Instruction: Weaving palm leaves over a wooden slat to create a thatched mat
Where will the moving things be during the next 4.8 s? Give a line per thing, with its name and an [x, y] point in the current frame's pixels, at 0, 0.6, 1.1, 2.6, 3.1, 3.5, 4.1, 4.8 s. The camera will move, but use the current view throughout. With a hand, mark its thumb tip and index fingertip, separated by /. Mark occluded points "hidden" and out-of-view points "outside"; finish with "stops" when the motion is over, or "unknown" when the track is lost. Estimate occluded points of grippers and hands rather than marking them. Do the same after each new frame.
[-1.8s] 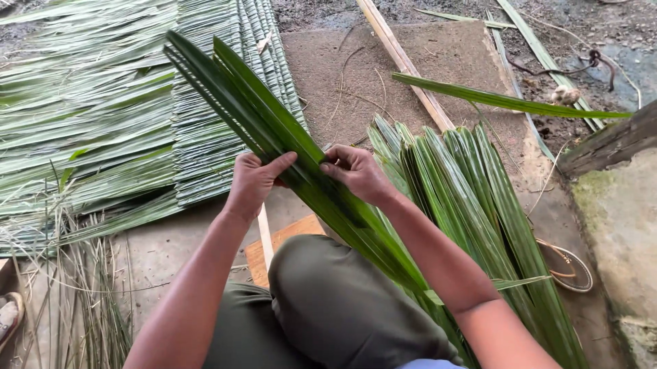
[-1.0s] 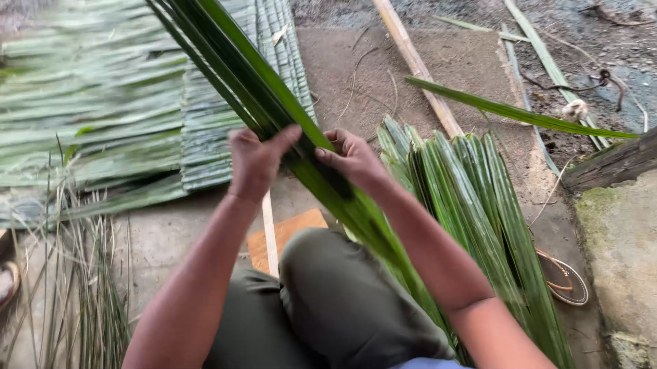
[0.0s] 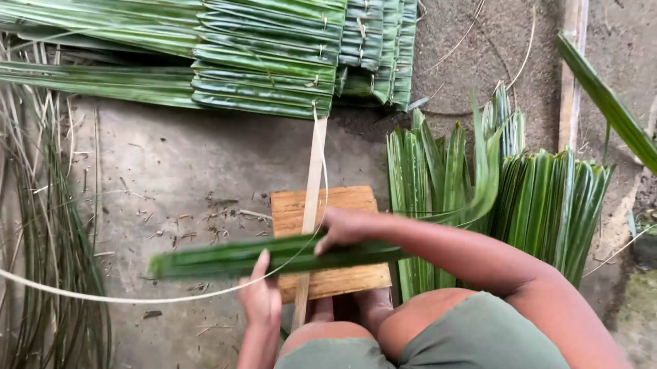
long green palm leaves: [318, 251] [339, 145] [331, 142] [328, 143] [328, 138] [333, 141] [331, 138] [327, 137]
left hand: [264, 255]/[262, 251] [298, 140]/[287, 143] [297, 130]/[282, 131] [302, 124]/[283, 121] stops
right hand: [320, 253]/[320, 240] [346, 141]/[349, 140] [331, 136]/[334, 132] [328, 138]/[333, 136] [336, 130]/[334, 118] [332, 151]/[338, 134] [333, 152]/[338, 130] [335, 148]/[342, 125]

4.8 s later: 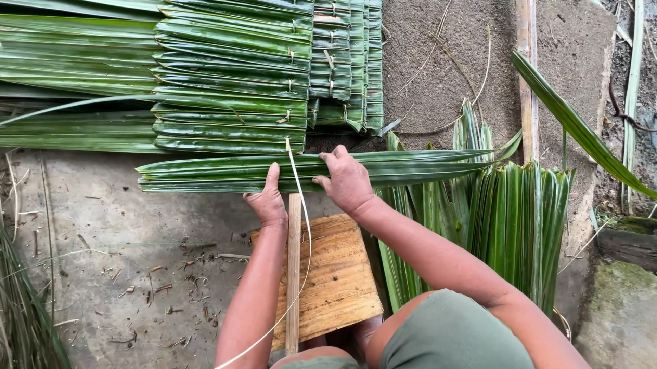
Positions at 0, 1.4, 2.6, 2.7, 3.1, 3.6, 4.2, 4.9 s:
long green palm leaves: [308, 171] [306, 167] [155, 179] [160, 177] [175, 171] [170, 187] [175, 193] [170, 193]
left hand: [279, 165]/[260, 162] [280, 176]/[293, 191] [63, 173]/[45, 165] [80, 173]/[88, 163] [274, 153]/[264, 163] [263, 160]/[252, 168] [264, 157]/[260, 175] [264, 163]/[254, 169]
right hand: [317, 182]/[322, 158] [294, 166]/[298, 163] [297, 168]/[296, 167] [297, 167]/[298, 165] [296, 167]/[301, 163] [300, 166]/[299, 167] [305, 160]/[300, 169] [301, 167]/[295, 161]

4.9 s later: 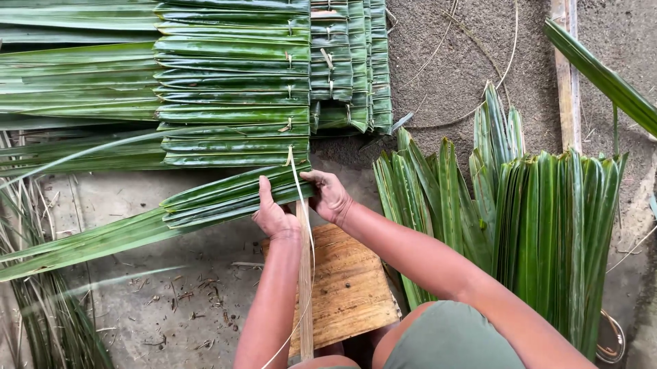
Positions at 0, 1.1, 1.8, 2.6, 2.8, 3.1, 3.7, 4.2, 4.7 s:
long green palm leaves: [180, 212] [173, 198] [178, 196] [176, 196] [174, 194] [176, 193] [171, 193] [179, 184] [173, 192]
left hand: [265, 175]/[258, 181] [259, 170]/[248, 174] [262, 167]/[252, 169] [261, 168]/[253, 171] [260, 169]/[253, 171] [261, 169]/[253, 172] [263, 166]/[251, 168] [262, 165]/[260, 170] [282, 158]/[273, 169]
right hand: [304, 175]/[298, 169] [307, 164]/[306, 170] [306, 161]/[307, 161] [304, 177]/[307, 179] [304, 178]/[308, 180] [304, 178]/[309, 181] [293, 168]/[293, 160] [296, 169]/[296, 160] [301, 166]/[306, 163]

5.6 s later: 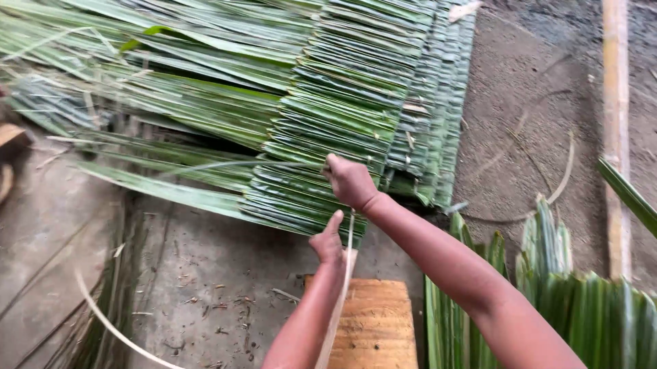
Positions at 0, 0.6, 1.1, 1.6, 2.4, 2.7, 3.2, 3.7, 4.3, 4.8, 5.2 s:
long green palm leaves: [246, 205] [234, 193] [237, 193] [235, 188] [235, 191] [235, 187] [233, 192] [233, 190] [235, 190] [235, 192] [234, 197]
thin pale stitching strip: [282, 164] [401, 145] [390, 178] [326, 227] [289, 260] [290, 261] [283, 265] [285, 273] [285, 278] [298, 278] [307, 275]
left hand: [339, 202]/[329, 213] [325, 202]/[313, 204] [330, 196]/[318, 201] [327, 199]/[322, 204] [331, 190]/[313, 205] [327, 194]/[315, 200] [325, 198]/[316, 203] [326, 199]/[315, 202] [331, 204]/[317, 208] [330, 201]/[324, 210] [333, 206]/[324, 213]
right hand: [327, 171]/[331, 166] [347, 196]/[350, 193] [345, 199]/[349, 196] [342, 199]/[345, 200] [352, 212]/[354, 202] [338, 218]/[339, 218] [343, 209]/[345, 216] [342, 211]/[350, 217] [340, 211]/[341, 218] [361, 221]/[362, 212] [349, 233]/[345, 231]

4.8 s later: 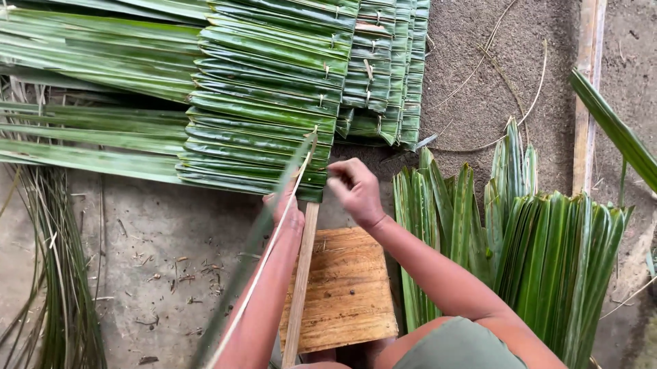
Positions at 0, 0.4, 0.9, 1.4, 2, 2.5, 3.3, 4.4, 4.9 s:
long green palm leaves: [187, 170] [191, 174] [194, 166] [193, 166] [186, 166] [178, 160] [179, 158] [182, 162] [184, 169]
thin pale stitching strip: [269, 249] [269, 249] [298, 340] [314, 166] [285, 236] [283, 199] [293, 144] [297, 169] [300, 214]
left hand: [295, 161]/[291, 173] [301, 166]/[294, 175] [302, 168]/[304, 186] [293, 162]/[288, 172] [287, 156]/[281, 165] [291, 160]/[285, 167] [291, 158]/[283, 163] [293, 167]/[289, 173] [291, 164]/[283, 171]
right hand: [329, 179]/[329, 169] [309, 197]/[305, 195] [405, 353]/[402, 360] [319, 62]/[316, 64] [268, 159]/[270, 155] [312, 165]/[312, 158] [318, 168]/[302, 163] [303, 206]/[299, 200] [310, 252]/[291, 254]

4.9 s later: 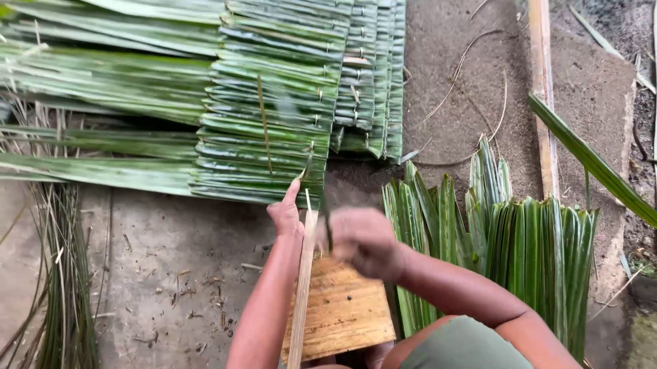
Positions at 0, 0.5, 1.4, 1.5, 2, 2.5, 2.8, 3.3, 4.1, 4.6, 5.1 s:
thin pale stitching strip: [324, 210] [311, 176] [303, 184] [311, 167] [300, 186] [293, 197] [294, 189] [300, 174] [234, 225] [215, 195] [280, 216]
left hand: [297, 179]/[288, 186] [303, 174]/[293, 180] [302, 179]/[295, 183] [302, 179]/[296, 183] [304, 182]/[300, 194] [305, 178]/[298, 184] [297, 174]/[291, 183] [297, 177]/[294, 190] [292, 178]/[290, 194] [291, 191]/[290, 202] [287, 204]/[292, 181]
right hand: [335, 243]/[316, 246] [303, 158]/[294, 169] [322, 159]/[323, 169] [327, 156]/[327, 168] [325, 167]/[329, 174] [321, 176]/[333, 186] [321, 181]/[316, 177] [311, 158]/[320, 161] [290, 230]/[295, 226] [289, 285]/[268, 235] [278, 215]/[288, 224]

